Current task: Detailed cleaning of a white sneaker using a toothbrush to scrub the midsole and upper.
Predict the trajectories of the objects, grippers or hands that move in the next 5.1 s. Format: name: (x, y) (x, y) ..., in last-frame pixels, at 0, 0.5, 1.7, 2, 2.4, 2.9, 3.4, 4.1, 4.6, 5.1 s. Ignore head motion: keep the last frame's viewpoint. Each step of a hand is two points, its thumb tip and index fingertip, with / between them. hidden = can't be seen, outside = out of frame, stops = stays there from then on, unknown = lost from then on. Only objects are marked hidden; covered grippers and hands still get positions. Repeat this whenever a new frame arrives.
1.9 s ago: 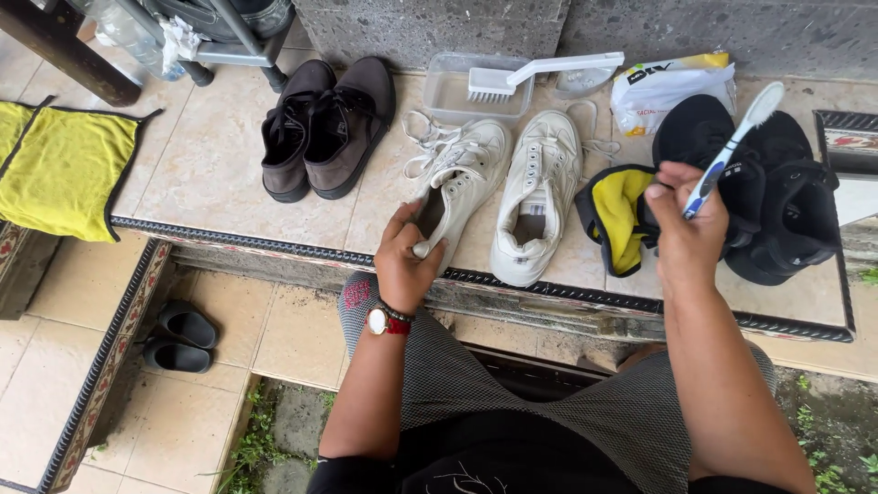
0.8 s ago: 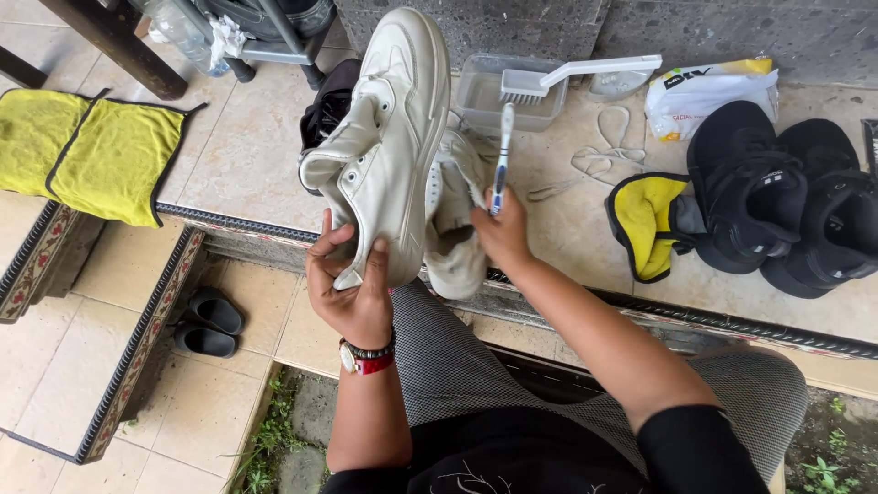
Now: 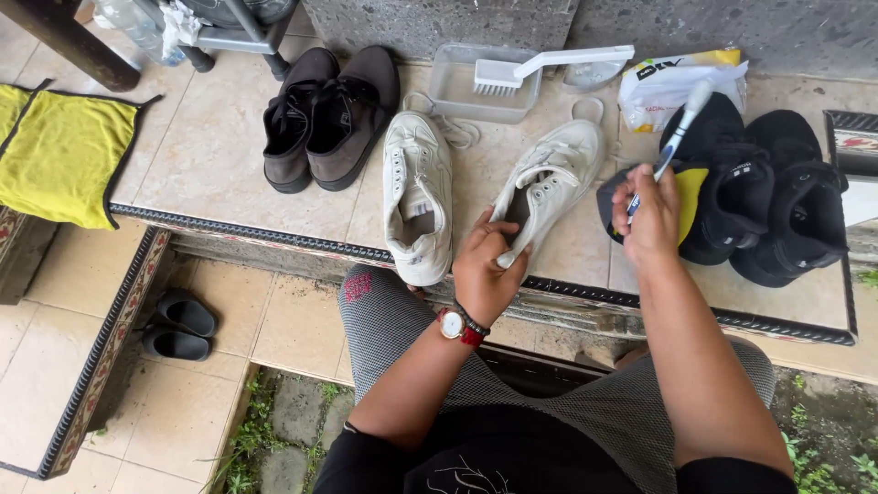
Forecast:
blue and white toothbrush: (669, 148) (551, 109) (638, 191) (614, 209) (606, 188) (610, 186) (599, 182) (622, 167) (609, 163) (613, 165)
left hand: (528, 247)/(509, 259) (562, 239)/(542, 168) (530, 225)/(514, 190) (531, 217)/(516, 177) (529, 218)/(519, 177) (539, 214)/(522, 191) (527, 206)/(523, 186) (520, 203)/(521, 188) (528, 199)/(511, 182) (529, 197)/(517, 190)
right hand: (648, 166)/(634, 173) (563, 121)/(563, 105) (634, 230)/(647, 203) (610, 247)/(626, 214) (600, 226)/(618, 190) (603, 225)/(620, 187) (594, 228)/(612, 189) (624, 194)/(635, 163) (615, 199)/(620, 167) (625, 202)/(626, 168)

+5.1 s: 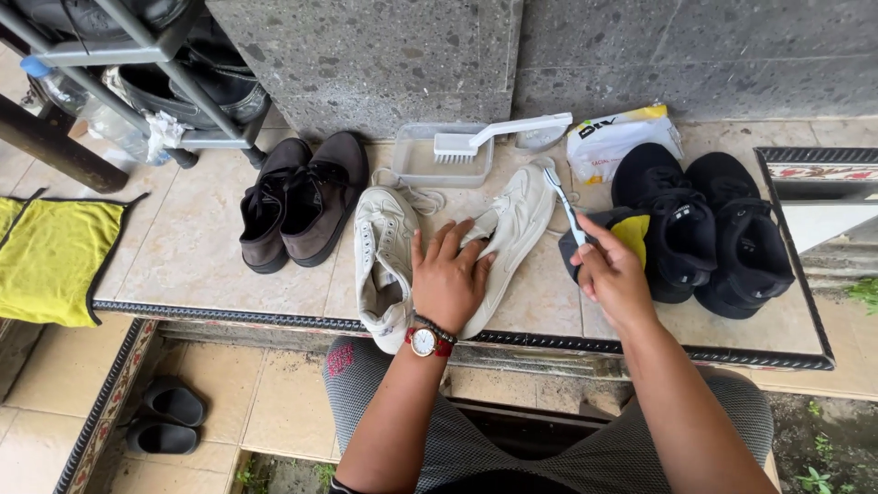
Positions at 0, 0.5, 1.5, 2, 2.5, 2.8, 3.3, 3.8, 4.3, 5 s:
blue and white toothbrush: (569, 215) (576, 207) (576, 213) (577, 209) (572, 222) (567, 206) (563, 208) (557, 230) (554, 242) (551, 216)
right hand: (586, 249)/(582, 217) (596, 237)/(588, 208) (595, 245)/(587, 217) (593, 242)/(587, 212) (585, 262)/(583, 231) (576, 240)/(577, 212) (569, 245)/(573, 216) (558, 269)/(567, 237) (550, 281)/(560, 248) (551, 254)/(559, 222)

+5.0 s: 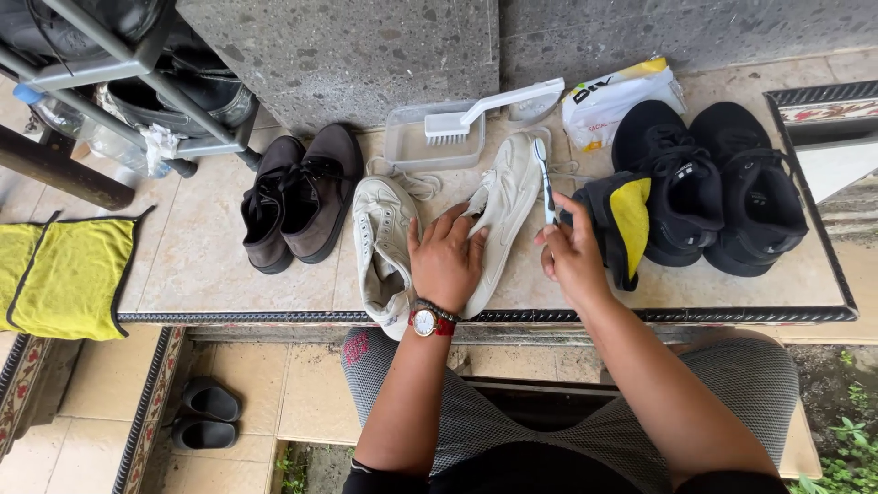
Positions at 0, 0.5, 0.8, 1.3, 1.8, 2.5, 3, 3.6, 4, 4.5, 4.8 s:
blue and white toothbrush: (547, 189) (552, 182) (547, 186) (548, 173) (552, 170) (542, 224) (546, 211) (534, 235) (536, 239) (541, 229) (539, 237)
right hand: (550, 228)/(556, 195) (556, 216)/(560, 185) (554, 222)/(559, 191) (557, 205)/(561, 171) (560, 197)/(560, 165) (544, 264)/(552, 232) (548, 252)/(557, 219) (534, 276)/(539, 243) (536, 281)/(542, 247) (542, 269)/(546, 237) (540, 278)/(541, 248)

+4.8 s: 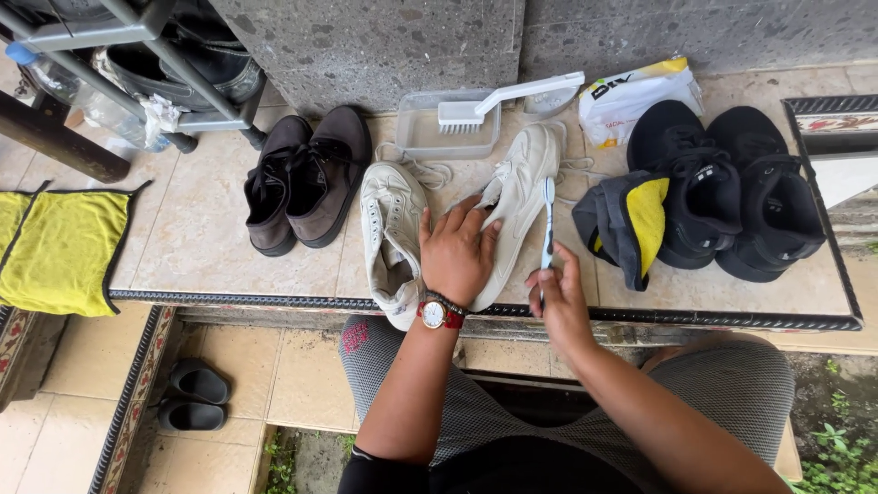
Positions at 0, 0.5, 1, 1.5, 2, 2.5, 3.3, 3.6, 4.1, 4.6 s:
white sneaker: (519, 209) (517, 207) (519, 213) (526, 217) (529, 222) (537, 222) (530, 218) (528, 217) (529, 219) (522, 218)
blue and white toothbrush: (547, 232) (640, 175) (666, 108) (594, 68) (641, 80) (672, 111) (690, 90) (630, 132) (636, 103) (610, 116)
yellow and grey cloth: (624, 224) (624, 224) (612, 215) (581, 178) (578, 165) (589, 175) (597, 181) (580, 179) (587, 185) (579, 186)
left hand: (498, 222)/(487, 218) (498, 222)/(487, 218) (500, 229)/(486, 227) (502, 246)/(494, 237) (498, 239)/(492, 232) (501, 240)/(495, 232) (500, 239)/(494, 231) (500, 232)/(491, 228) stops
right hand: (547, 273)/(549, 243) (601, 223)/(623, 222) (650, 173)/(661, 163) (567, 108)/(570, 119) (593, 114)/(608, 130) (607, 135)/(623, 162) (602, 126)/(632, 140) (580, 157)/(599, 178) (584, 141)/(606, 153) (571, 158)/(588, 171)

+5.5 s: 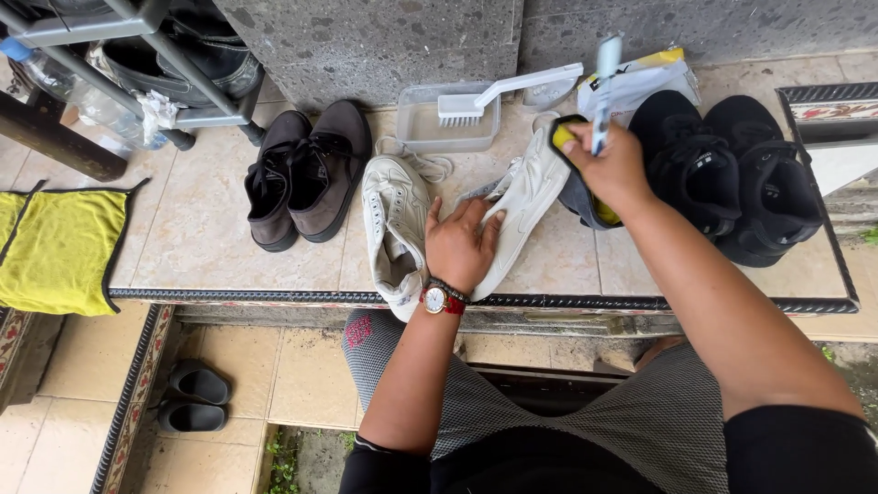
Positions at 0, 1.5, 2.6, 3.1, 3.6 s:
white sneaker: (523, 203) (516, 202) (505, 193) (504, 194) (514, 196)
blue and white toothbrush: (604, 100) (572, 146) (543, 215) (538, 223) (544, 233)
yellow and grey cloth: (582, 174) (582, 178) (594, 216) stops
left hand: (502, 214)/(490, 212) (498, 211)/(487, 210) (485, 203)/(475, 201) (484, 206)/(476, 202) (492, 209)/(486, 201)
right hand: (560, 142)/(576, 148) (547, 185)/(566, 193) (550, 240)/(554, 207) (547, 250)/(548, 215) (549, 262)/(554, 229)

